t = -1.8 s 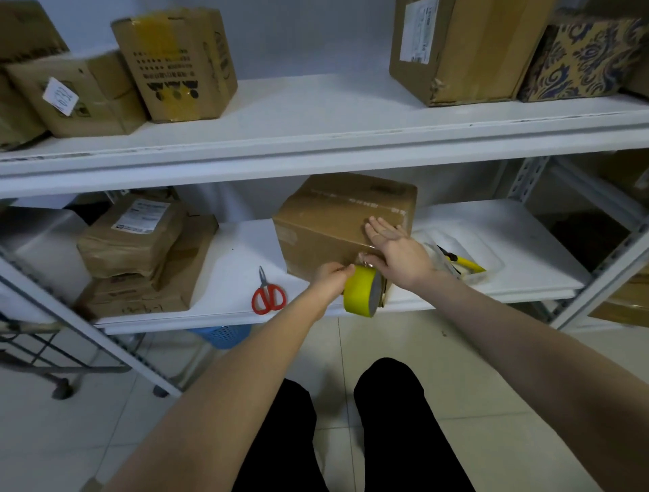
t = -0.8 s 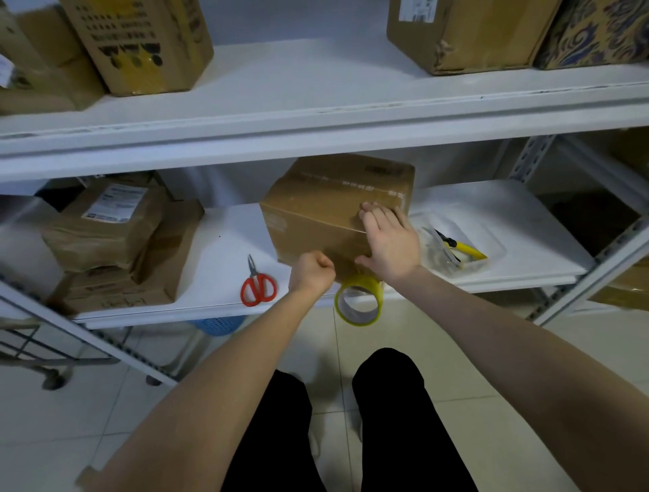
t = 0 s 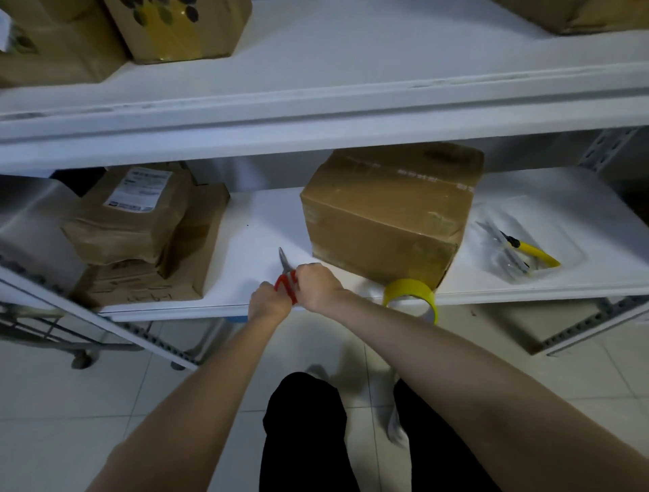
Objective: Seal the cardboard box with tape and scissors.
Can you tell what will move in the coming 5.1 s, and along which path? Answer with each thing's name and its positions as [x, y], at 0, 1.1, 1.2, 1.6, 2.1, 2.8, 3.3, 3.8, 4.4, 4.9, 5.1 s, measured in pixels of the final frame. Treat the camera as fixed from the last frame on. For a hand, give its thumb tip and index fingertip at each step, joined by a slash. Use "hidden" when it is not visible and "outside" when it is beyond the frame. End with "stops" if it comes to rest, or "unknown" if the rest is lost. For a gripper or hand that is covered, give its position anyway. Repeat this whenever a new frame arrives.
brown cardboard box: [390, 213] [390, 213] [390, 213] [390, 213] [390, 213] [390, 213] [390, 213] [389, 215] [391, 221] [387, 223] [371, 244]
yellow tape roll: [410, 300] [401, 309] [404, 307] [394, 311] [392, 310] [362, 316] [356, 300] [341, 279] [322, 251] [324, 257] [307, 279]
red-handled scissors: [287, 279] [449, 330] [492, 347] [539, 331] [495, 310] [530, 356] [487, 215] [499, 222] stops
left hand: [283, 280]/[277, 296] [378, 288]/[389, 290] [395, 285]/[403, 286] [398, 287]/[401, 278] [400, 279]/[402, 280] [378, 289]/[370, 287] [371, 264]/[373, 269] [355, 243]/[362, 247] [330, 212]/[335, 216] [336, 220]/[333, 218] [321, 237]/[313, 237]
right hand: [296, 285]/[298, 287] [420, 329]/[437, 337] [452, 342]/[475, 351] [475, 314]/[521, 333] [437, 291]/[469, 309] [440, 321]/[486, 329] [424, 200]/[458, 188] [412, 244]/[394, 221] [422, 226]/[456, 181] [417, 219]/[466, 189] [405, 236]/[453, 200]

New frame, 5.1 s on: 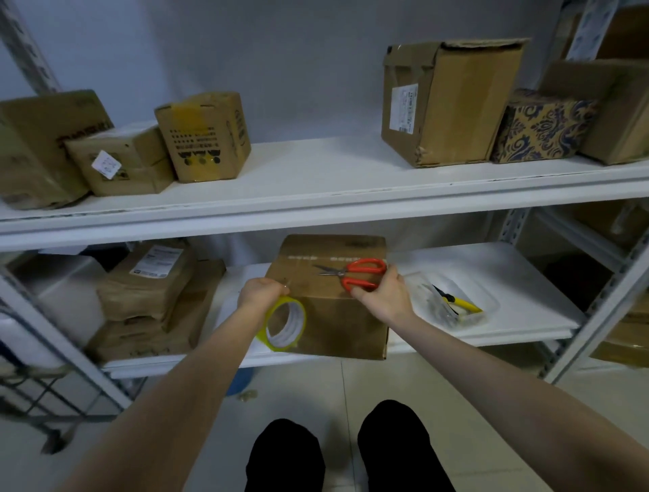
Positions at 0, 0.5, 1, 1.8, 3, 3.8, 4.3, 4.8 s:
yellow tape roll: [281, 324] [269, 335] [269, 339] [253, 358] [269, 352] [265, 353] [266, 355] [268, 350]
red-handled scissors: [354, 274] [337, 285] [348, 278] stops
left hand: [290, 288]/[285, 289] [272, 295]/[270, 298] [272, 301]/[269, 304] [264, 314]/[254, 330] [275, 318]/[246, 312] [265, 312]/[277, 296] [268, 312]/[262, 291] [264, 320]/[268, 333]
right hand: [349, 286]/[383, 261] [350, 293]/[347, 261] [281, 288]/[290, 299] [272, 271]/[279, 275] [273, 276]/[284, 271] [289, 292]/[273, 290] [291, 288]/[282, 270] [278, 318]/[276, 296]

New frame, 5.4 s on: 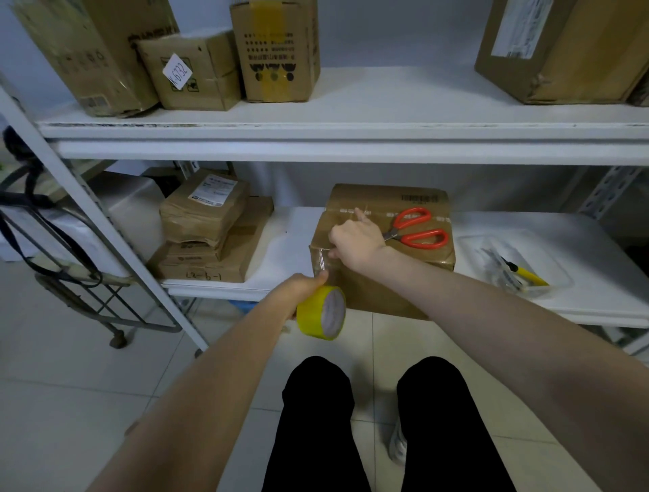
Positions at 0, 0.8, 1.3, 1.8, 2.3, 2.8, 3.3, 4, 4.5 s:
yellow tape roll: [321, 311] [322, 297] [322, 297] [322, 298] [322, 300] [320, 299] [324, 297] [315, 319] [312, 328]
red-handled scissors: [410, 230] [410, 230] [410, 230] [387, 236] [409, 235] [385, 265] [371, 224] [377, 224] [363, 215]
left hand: [331, 267]/[316, 289] [320, 254]/[313, 240] [318, 257]/[312, 231] [328, 263]/[308, 268] [325, 270]/[317, 276] [322, 266]/[316, 273] [327, 275]/[316, 274] [326, 285]/[322, 288] [319, 290]/[323, 300]
right hand: [329, 245]/[338, 242] [342, 276]/[345, 249] [336, 253]/[333, 229] [396, 213]/[379, 201] [416, 241]/[431, 236] [385, 268]/[386, 277] [372, 230]/[394, 219] [341, 249]/[326, 226] [363, 214]/[375, 204]

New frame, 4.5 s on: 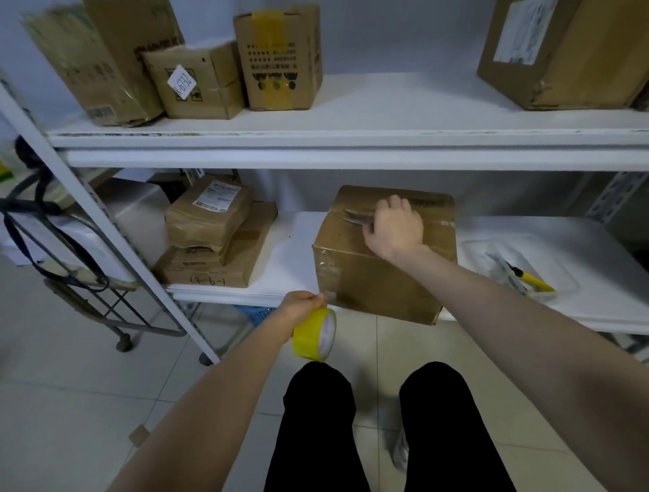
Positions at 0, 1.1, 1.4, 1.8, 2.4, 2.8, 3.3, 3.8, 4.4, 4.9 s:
brown cardboard box: [383, 255] [383, 255] [383, 255] [383, 255] [383, 255] [383, 255] [387, 251] [384, 243] [366, 253] [394, 257]
yellow tape roll: [314, 334] [321, 327] [322, 326] [314, 328] [305, 331] [306, 321] [294, 319] [283, 303] [291, 291] [311, 290]
red-handled scissors: [365, 221] [405, 310] [367, 299] [364, 293] [376, 287] [404, 219] [424, 198] stops
left hand: [322, 296]/[326, 306] [329, 304]/[323, 305] [326, 305]/[322, 304] [324, 296]/[316, 302] [314, 295]/[311, 304] [315, 286]/[311, 295] [304, 291]/[296, 298] [291, 277]/[285, 283] [300, 258]/[297, 265] [317, 253]/[316, 261]
right hand: [366, 220]/[378, 210] [372, 309]/[406, 322] [337, 294]/[370, 311] [336, 289]/[365, 307] [340, 280]/[373, 294] [393, 230]/[411, 212] [332, 270]/[320, 237] [328, 292]/[328, 280] [388, 280]/[373, 256] [406, 246]/[407, 239]

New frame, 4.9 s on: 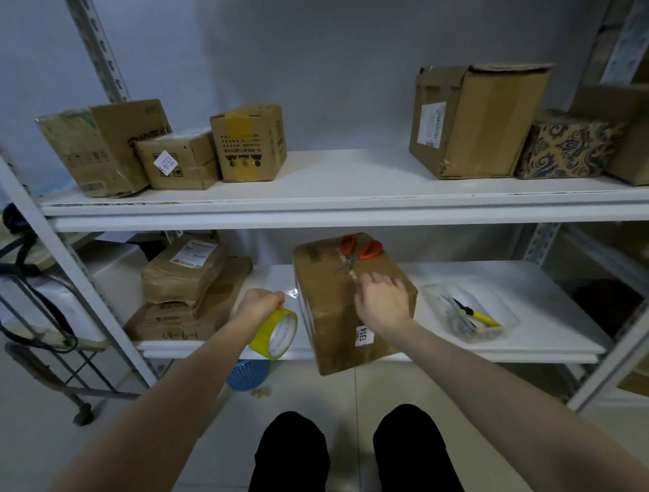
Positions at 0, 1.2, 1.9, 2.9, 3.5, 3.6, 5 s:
yellow tape roll: [274, 334] [333, 330] [346, 316] [344, 339] [342, 345] stops
left hand: [282, 300]/[279, 307] [346, 301]/[347, 305] [358, 291]/[347, 287] [357, 301]/[366, 280] [359, 316]/[374, 300] [361, 318]/[376, 297] [345, 321]/[340, 340]
right hand: [358, 290]/[360, 284] [348, 289]/[348, 296] [373, 272]/[374, 281] [377, 270]/[389, 272] [391, 265]/[401, 241] [393, 271]/[384, 263] [352, 306]/[366, 289]

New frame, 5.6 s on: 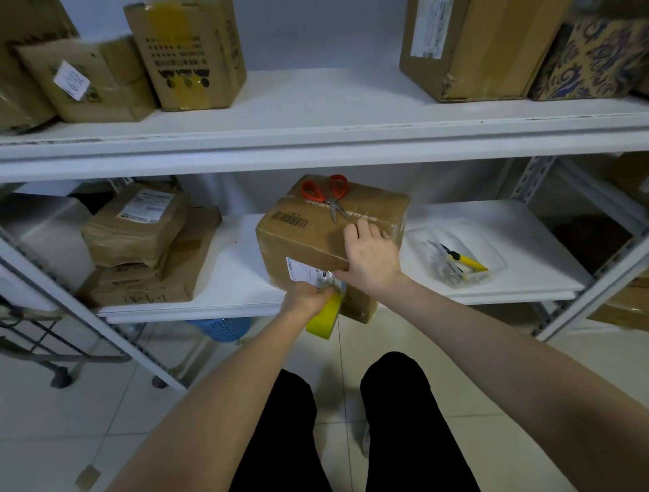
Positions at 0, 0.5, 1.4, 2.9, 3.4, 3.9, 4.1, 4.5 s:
red-handled scissors: [328, 195] [328, 195] [330, 194] [355, 229] [393, 298] [368, 306] stops
left hand: [334, 283]/[318, 286] [314, 246]/[321, 243] [316, 213]/[319, 218] [328, 284]/[332, 287] [327, 287]/[334, 287] [331, 284]/[328, 285] stops
right hand: [335, 272]/[350, 237] [332, 273]/[341, 242] [348, 192]/[341, 184] [343, 218]/[370, 218] [371, 284]/[396, 318] [344, 298]/[373, 322] [339, 297]/[368, 315] [340, 297]/[369, 310]

